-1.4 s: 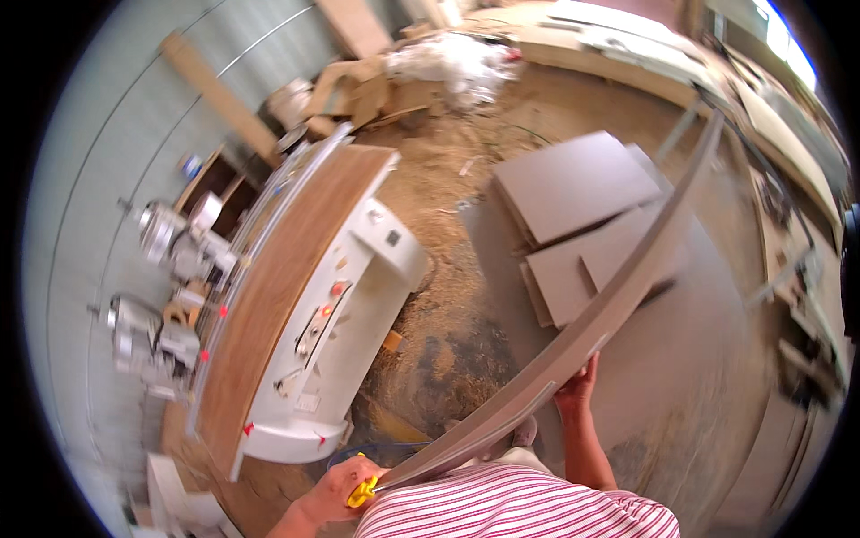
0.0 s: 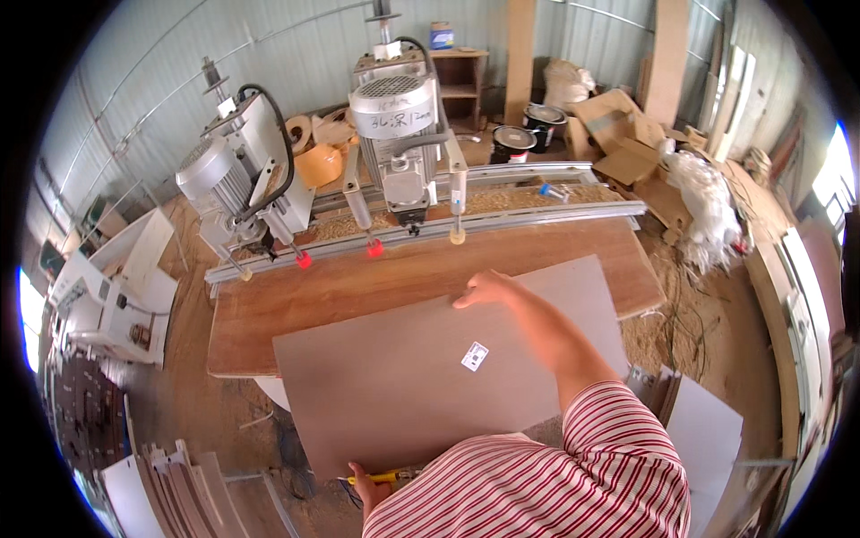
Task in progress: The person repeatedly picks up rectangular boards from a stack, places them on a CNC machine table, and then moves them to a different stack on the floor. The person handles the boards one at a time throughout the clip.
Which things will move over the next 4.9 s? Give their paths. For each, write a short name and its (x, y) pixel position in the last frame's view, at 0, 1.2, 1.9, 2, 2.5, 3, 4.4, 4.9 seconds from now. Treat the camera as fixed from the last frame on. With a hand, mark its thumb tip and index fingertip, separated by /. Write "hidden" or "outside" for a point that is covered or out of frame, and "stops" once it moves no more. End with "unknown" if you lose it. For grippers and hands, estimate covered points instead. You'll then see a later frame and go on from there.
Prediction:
large gray-brown board with white label: (457, 370) (520, 284) (519, 288) (519, 288) (523, 287) (524, 283) (450, 296) (352, 309)
yellow air blow gun with long nozzle: (376, 477) (348, 466) (365, 493) (366, 485) (374, 474) (403, 463) (416, 449) (361, 494)
left hand: (348, 461)/(364, 459) (360, 459)/(359, 458) (376, 489)/(371, 486) (378, 484)/(374, 482) (386, 471)/(383, 473) (418, 460)/(413, 465) (430, 444)/(430, 445) (376, 488)/(375, 486)
right hand: (458, 306)/(473, 290) (522, 345)/(508, 316) (525, 335)/(518, 316) (525, 334)/(517, 316) (526, 339)/(517, 315) (554, 331)/(560, 312) (562, 342)/(581, 304) (439, 360)/(464, 323)

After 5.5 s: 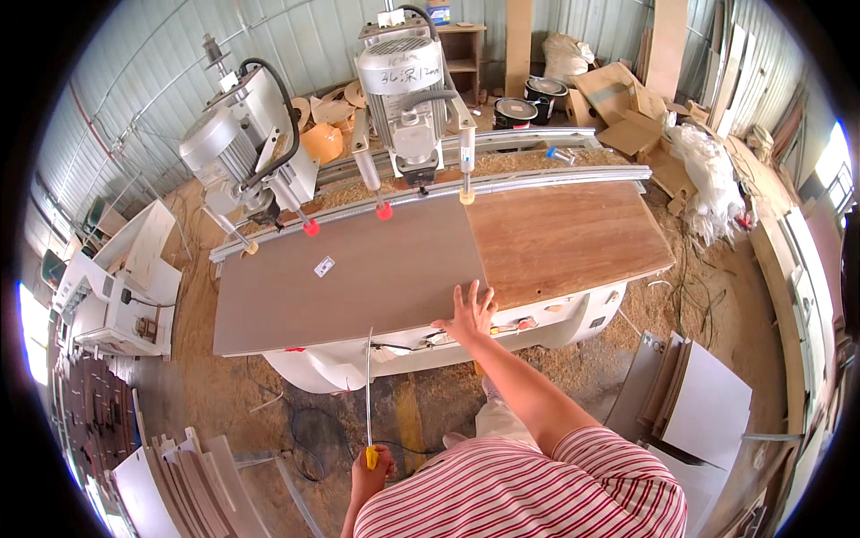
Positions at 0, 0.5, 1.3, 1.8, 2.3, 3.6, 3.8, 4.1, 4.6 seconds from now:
large gray-brown board with white label: (355, 275) (350, 276) (353, 277) (353, 277) (350, 280) (370, 371) (311, 415) (221, 469) (156, 511)
yellow air blow gun with long nozzle: (371, 456) (372, 452) (373, 462) (384, 457) (340, 451) (371, 453) (323, 503) outside outside
left hand: (386, 452)/(386, 452) (387, 447)/(388, 448) (387, 457)/(388, 460) (402, 459)/(403, 460) (349, 442)/(353, 447) (365, 434)/(366, 437) (309, 486)/(312, 487) (231, 533)/(230, 531) outside

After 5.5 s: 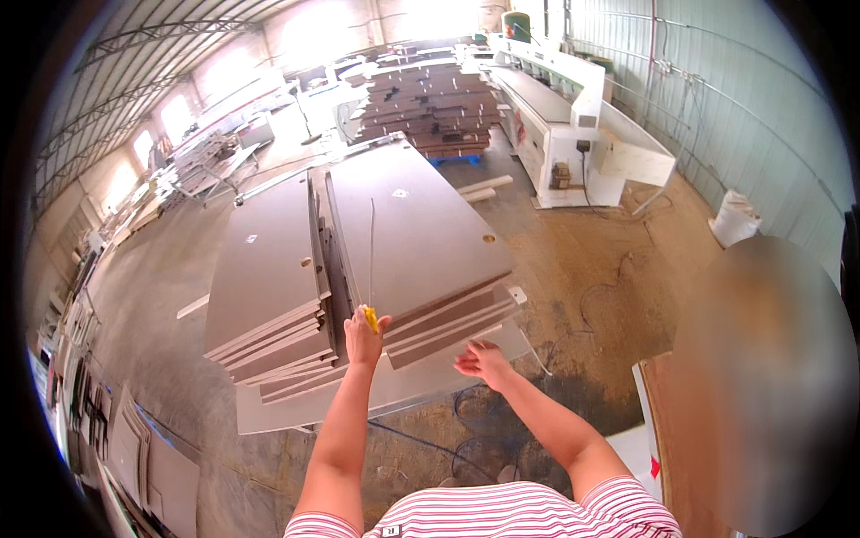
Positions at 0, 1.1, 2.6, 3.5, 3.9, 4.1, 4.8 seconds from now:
yellow air blow gun with long nozzle: (371, 319) outside outside outside hidden hidden outside
left hand: (388, 318)/(364, 308) outside outside outside unknown
right hand: (472, 342)/(468, 352) outside outside outside outside outside outside

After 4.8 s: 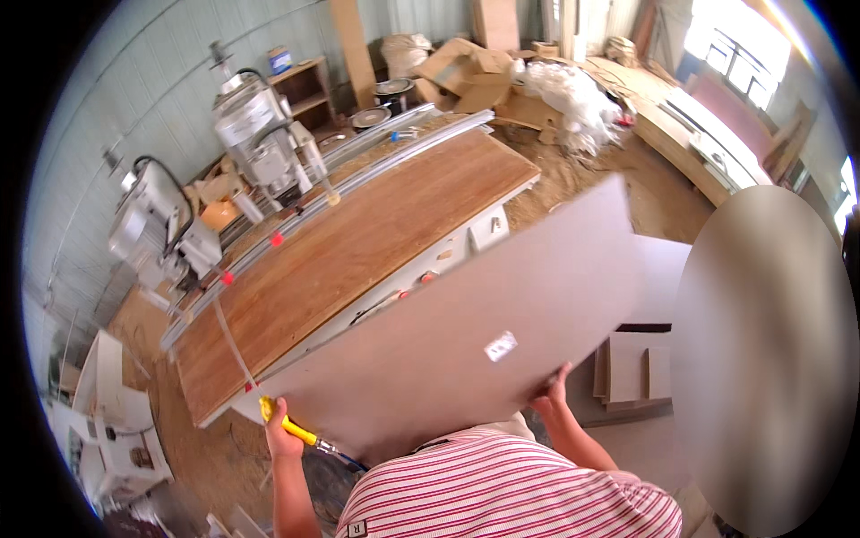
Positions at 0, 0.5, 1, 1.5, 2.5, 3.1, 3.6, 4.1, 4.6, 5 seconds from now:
large gray-brown board with white label: (470, 343) (421, 250) (408, 226) (405, 221) (403, 218) (402, 216) (405, 217) (410, 224) (401, 231) (324, 270)
yellow air blow gun with long nozzle: (279, 418) (289, 381) (322, 344) (354, 399) (344, 422) (352, 411) (339, 416) (344, 399) (358, 382) (355, 417)
left hand: (274, 403)/(278, 395) (295, 364)/(296, 362) (333, 342)/(328, 336) (363, 395)/(360, 389) (354, 416)/(355, 416) (360, 402)/(361, 404) (356, 407)/(357, 409) (352, 392)/(352, 392) (373, 375)/(373, 376) (370, 409)/(369, 410)
right hand: (568, 362)/(537, 362) (512, 274)/(491, 285) (466, 261)/(461, 266) (436, 255)/(440, 257) (430, 246)/(428, 253) (427, 248)/(427, 258) (466, 228)/(467, 239) (496, 204)/(495, 213) (487, 218)/(485, 227) (391, 283)/(389, 293)

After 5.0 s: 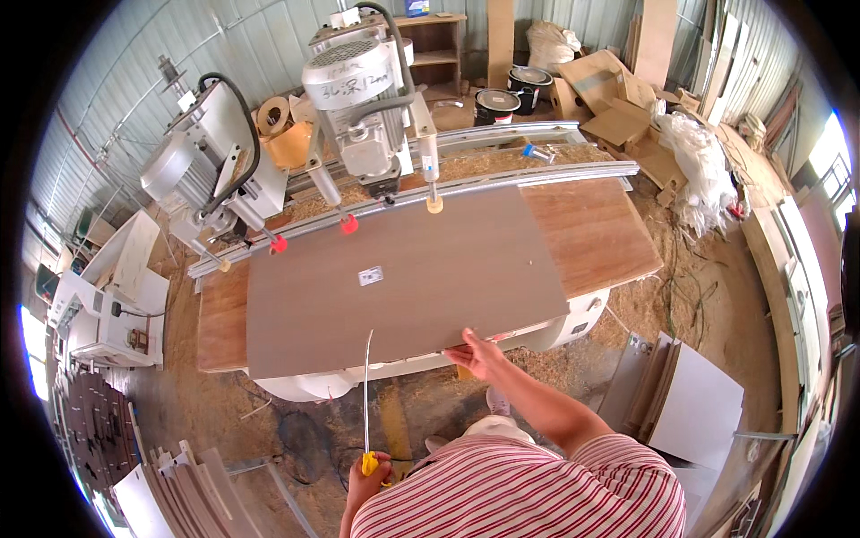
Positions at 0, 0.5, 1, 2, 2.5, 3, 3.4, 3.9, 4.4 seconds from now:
large gray-brown board with white label: (396, 286) (322, 299) (321, 299) (327, 302) (327, 302) (318, 308) (374, 345) (343, 396) (232, 471)
yellow air blow gun with long nozzle: (368, 463) (343, 504) (334, 497) (351, 496) (352, 483) (309, 443) (335, 420) (346, 490) outside
left hand: (387, 463)/(386, 460) (353, 497)/(353, 494) (346, 492)/(347, 490) (357, 492)/(360, 493) (366, 485)/(365, 479) (314, 430)/(317, 431) (331, 406)/(335, 404) (334, 476)/(337, 476) outside
right hand: (465, 329)/(457, 336) (361, 349)/(352, 354) (357, 347)/(351, 357) (460, 393)/(458, 401) (478, 341)/(470, 355) (450, 337)/(453, 331) (518, 356)/(515, 351) (500, 312)/(497, 303) (319, 358)/(331, 345)

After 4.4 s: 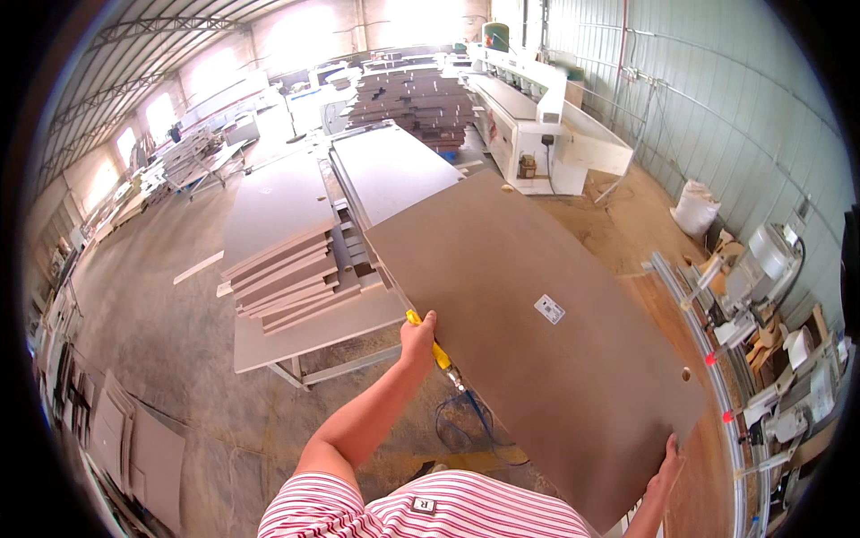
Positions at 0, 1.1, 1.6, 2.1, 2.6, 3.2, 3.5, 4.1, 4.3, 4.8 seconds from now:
large gray-brown board with white label: (531, 330) (409, 184) (400, 169) (403, 173) (403, 173) hidden hidden hidden hidden hidden
yellow air blow gun with long nozzle: (419, 327) (378, 255) (375, 226) (338, 285) (382, 321) (497, 435) (434, 502) (412, 537) outside outside
left hand: (435, 313)/(437, 317) (400, 255)/(374, 246) (390, 225)/(369, 224) (355, 287)/(355, 281) (388, 325)/(386, 315) (486, 446)/(488, 447) (421, 503)/(430, 503) (396, 532)/(404, 531) outside outside
right hand: (675, 437)/(670, 438) (464, 224)/(455, 229) (445, 197)/(447, 215) (526, 378)/(522, 385) (535, 482)/(528, 487) (457, 508)/(449, 505) (359, 519)/(353, 514) outside/(335, 528) (346, 536)/(336, 526) outside/(314, 528)

